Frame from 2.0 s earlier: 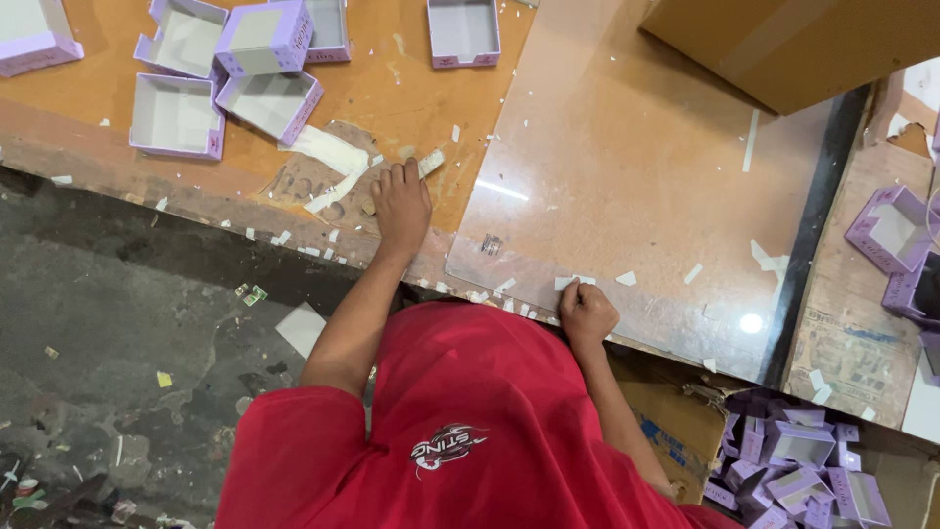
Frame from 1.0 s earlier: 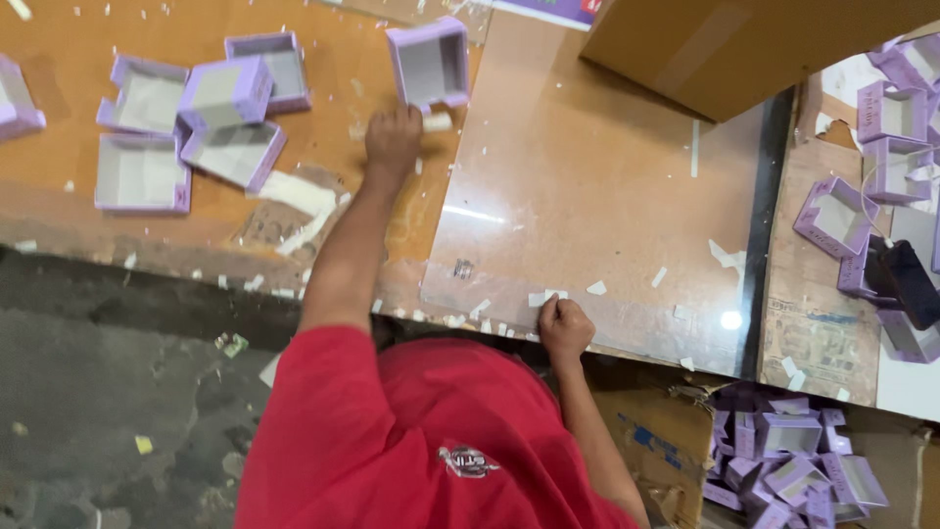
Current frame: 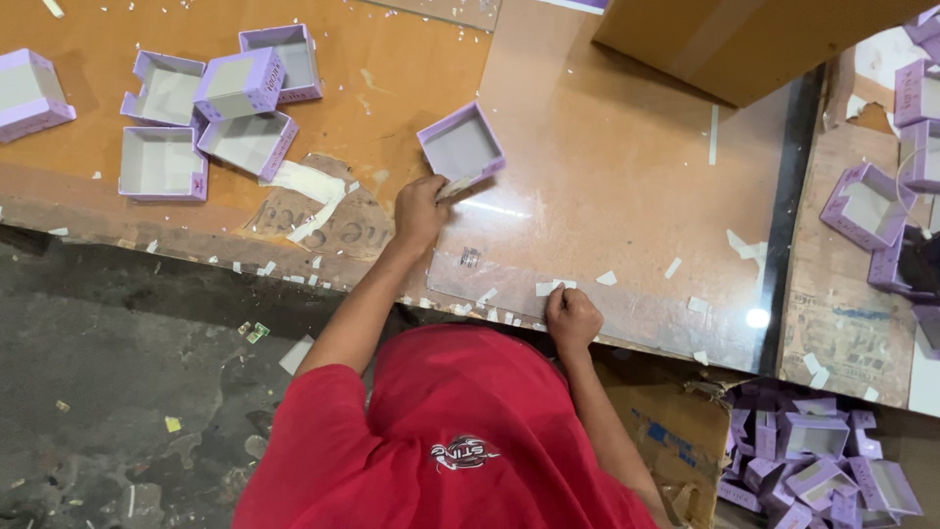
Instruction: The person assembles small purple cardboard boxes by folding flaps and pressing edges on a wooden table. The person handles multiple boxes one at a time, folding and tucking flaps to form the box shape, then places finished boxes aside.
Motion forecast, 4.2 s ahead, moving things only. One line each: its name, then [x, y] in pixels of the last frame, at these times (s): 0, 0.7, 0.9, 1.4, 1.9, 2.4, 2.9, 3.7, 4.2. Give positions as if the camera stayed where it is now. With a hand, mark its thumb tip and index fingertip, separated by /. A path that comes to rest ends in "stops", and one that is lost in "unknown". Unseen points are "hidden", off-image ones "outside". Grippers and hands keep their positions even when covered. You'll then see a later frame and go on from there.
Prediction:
flat wooden stick with taped tip: [452, 188] [435, 198] [432, 200] [467, 217] [441, 162] [452, 153] [454, 154] [475, 216] [464, 216]
small purple cardboard box: [461, 145] [448, 128] [439, 118] [437, 151] [487, 141] [489, 133] [490, 138] [545, 212] [522, 226]
left hand: [461, 202]/[451, 195] [463, 187]/[468, 188] [465, 185]/[459, 184] [481, 183]/[483, 173] [462, 171]/[460, 164] [462, 161]/[458, 148] [463, 168]/[461, 156] [463, 220]/[489, 202] [451, 218]/[474, 198]
right hand: [561, 285]/[565, 305] [559, 281]/[563, 300] [558, 280]/[563, 299] [559, 280]/[564, 299] [557, 283]/[561, 303] [558, 283]/[562, 302] [558, 283]/[562, 303] [574, 269]/[575, 227] [510, 278]/[543, 245]

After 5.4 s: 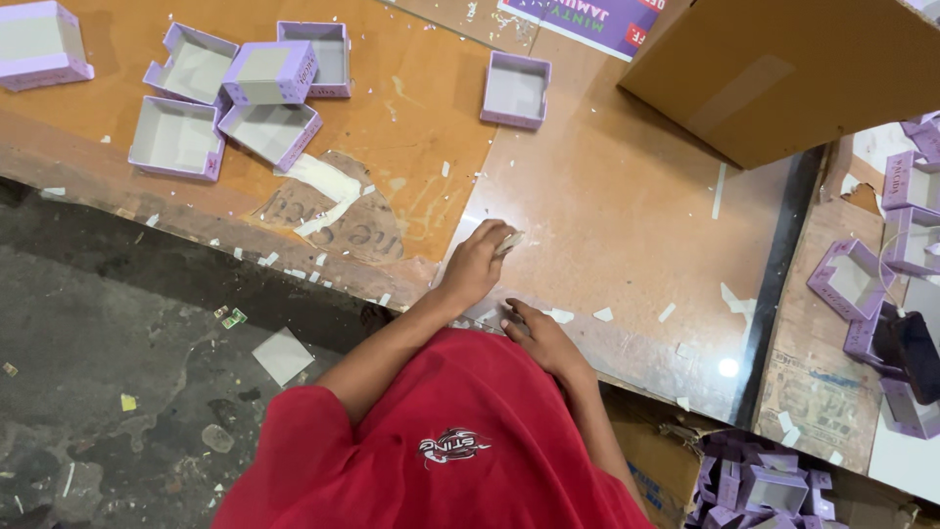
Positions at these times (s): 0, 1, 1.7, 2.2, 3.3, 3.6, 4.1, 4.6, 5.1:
flat wooden stick with taped tip: [507, 242] [329, 139] [261, 67] [389, 105] [494, 243] [476, 227] [446, 262] [437, 249] [333, 161]
small purple cardboard box: [270, 72] [270, 72] [285, 46] [441, 158] [499, 256] [500, 263] [515, 248] [487, 250] hidden
left hand: [500, 253]/[513, 228] [344, 155]/[309, 127] [273, 80]/[241, 58] [403, 127]/[401, 134] [489, 248]/[496, 228] [477, 240]/[483, 213] [474, 255]/[475, 240] [458, 249]/[453, 244] [350, 161]/[344, 161]
right hand: [506, 323]/[511, 300] [519, 297]/[527, 308] [525, 297]/[532, 310] [526, 292]/[533, 306] [513, 283]/[504, 271] [523, 285]/[518, 267] [509, 301]/[512, 288] [489, 303]/[492, 283] [490, 299]/[494, 279]

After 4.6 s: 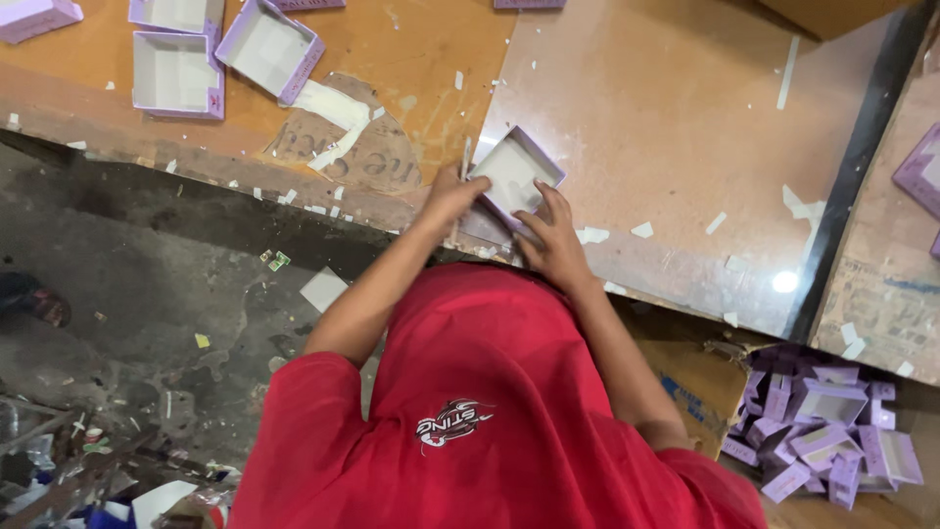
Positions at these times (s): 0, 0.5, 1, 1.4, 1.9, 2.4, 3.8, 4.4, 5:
flat wooden stick with taped tip: [461, 179] [338, 86] [247, 4] [338, 34] [332, 36] [340, 40] hidden hidden [511, 118]
small purple cardboard box: [529, 4] [529, 4] [529, 4] [529, 4] outside [545, 85] [545, 92] [546, 115] [556, 131]
small purple cardboard box: [269, 50] [269, 50] outside outside stops
small purple cardboard box: [176, 13] [176, 13] outside outside stops
left hand: [484, 178]/[478, 172] [357, 84]/[351, 84] [256, 21]/outside [330, 46]/[324, 32] [327, 46]/[314, 31] [351, 46]/[328, 31] [510, 145]/[537, 121] [499, 127]/[511, 110] [491, 136]/[510, 116]
right hand: [518, 237]/[521, 216] [519, 233]/[524, 210] [500, 239]/[504, 228] [465, 195]/[468, 180] [507, 1]/outside [582, 89]/[587, 56] [548, 139]/[566, 79] [547, 146]/[568, 86] [569, 159]/[612, 120]

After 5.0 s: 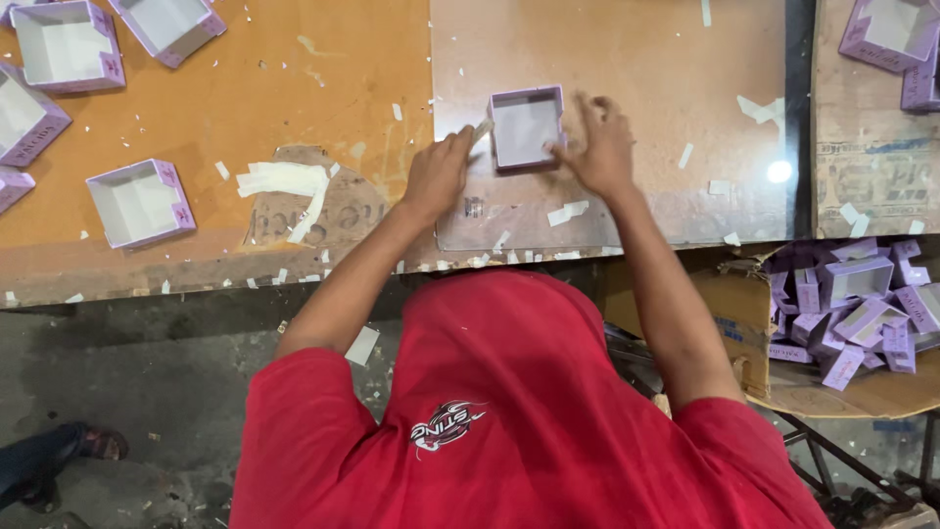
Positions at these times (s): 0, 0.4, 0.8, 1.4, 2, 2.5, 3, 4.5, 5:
flat wooden stick with taped tip: [476, 134] [489, 108] [498, 159] [480, 111] [485, 170] [486, 114] [505, 112] [322, 49] [346, 52]
small purple cardboard box: [527, 128] [529, 126] [520, 124] [519, 129] [517, 128] [498, 148] [505, 147] hidden hidden
left hand: [463, 158]/[474, 132] [477, 121]/[496, 99] [480, 169]/[499, 152] [466, 120]/[488, 105] [465, 174]/[489, 156] [473, 122]/[485, 95] [495, 143]/[516, 111] [332, 64]/[293, 38] [352, 66]/[322, 47]
right hand: [550, 149]/[581, 95] [497, 166]/[506, 165] [496, 174]/[507, 167] [491, 178]/[510, 175] [494, 177]/[504, 162] [521, 172]/[509, 180] [527, 169]/[511, 177] [482, 117]/[480, 95] unknown

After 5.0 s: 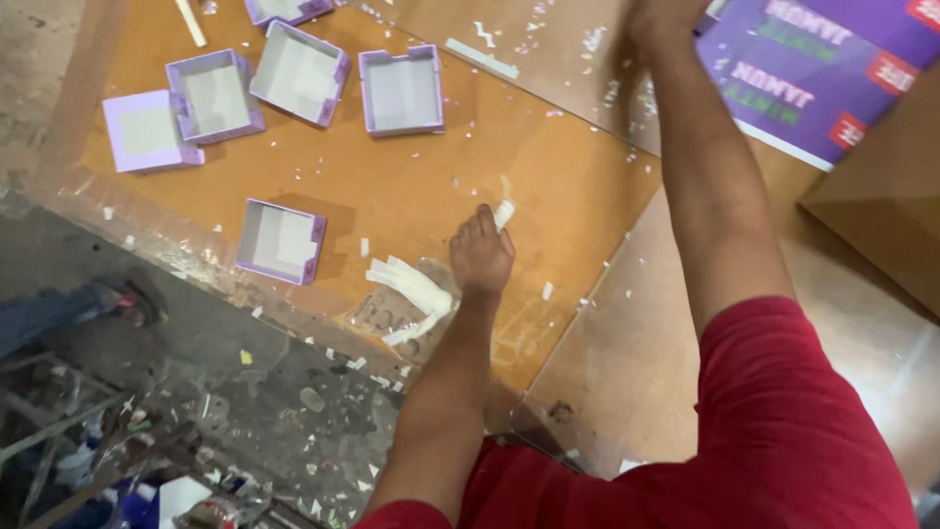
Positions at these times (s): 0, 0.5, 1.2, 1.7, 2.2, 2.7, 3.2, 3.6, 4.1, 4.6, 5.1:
flat wooden stick with taped tip: [501, 217] [507, 233] [533, 210] [636, 364] [515, 327] [682, 424] [683, 413] hidden hidden hidden [728, 384]
small purple cardboard box: hidden hidden [691, 396] [747, 439] [737, 420] [722, 418] [722, 435] [784, 421] [739, 398] [746, 429] [772, 431]
left hand: [501, 231]/[481, 204] [511, 242]/[487, 217] [538, 217]/[523, 203] [638, 379]/[628, 358] [548, 349]/[532, 319] [660, 429]/[678, 409] [664, 416]/[689, 403] [665, 426]/[696, 410] [665, 375]/[695, 360] [674, 380]/[701, 363] [705, 398]/[731, 382]

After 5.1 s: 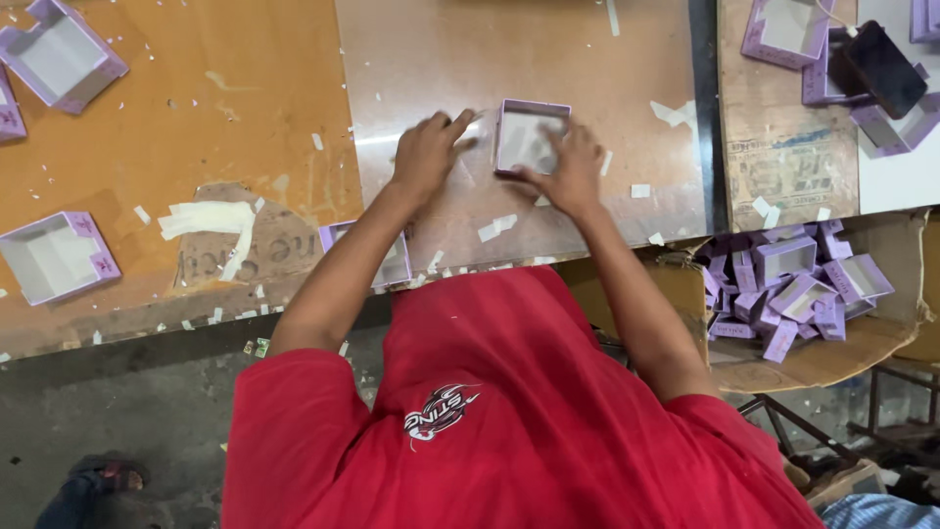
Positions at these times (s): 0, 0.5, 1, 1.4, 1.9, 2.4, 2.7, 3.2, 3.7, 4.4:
flat wooden stick with taped tip: [470, 119] [489, 130] [465, 130] [467, 126] [470, 192] [481, 139] [480, 107] [379, 121] [345, 188] [405, 176]
small purple cardboard box: [532, 140] [514, 140] [511, 144] [511, 145] [507, 144] [487, 145] [481, 151] [573, 221] hidden hidden
small purple cardboard box: [367, 253] [367, 253] [367, 253] [367, 253] [367, 253] [367, 253] [367, 253] [367, 253] [367, 253] [430, 188]
left hand: [464, 142]/[473, 118] [465, 153]/[491, 132] [461, 140]/[482, 114] [456, 146]/[485, 125] [454, 204]/[471, 172] [477, 160]/[495, 130] [464, 146]/[485, 114] [392, 148]/[371, 111] [355, 199]/[329, 190] [428, 183]/[423, 197]
right hand: [522, 172]/[550, 130] [494, 184]/[517, 177] [497, 190]/[518, 179] [494, 189]/[516, 177] [482, 190]/[493, 156] [501, 174]/[493, 177] [498, 173]/[489, 179] [610, 248]/[608, 233] [713, 247]/[741, 236] [494, 174]/[488, 132]

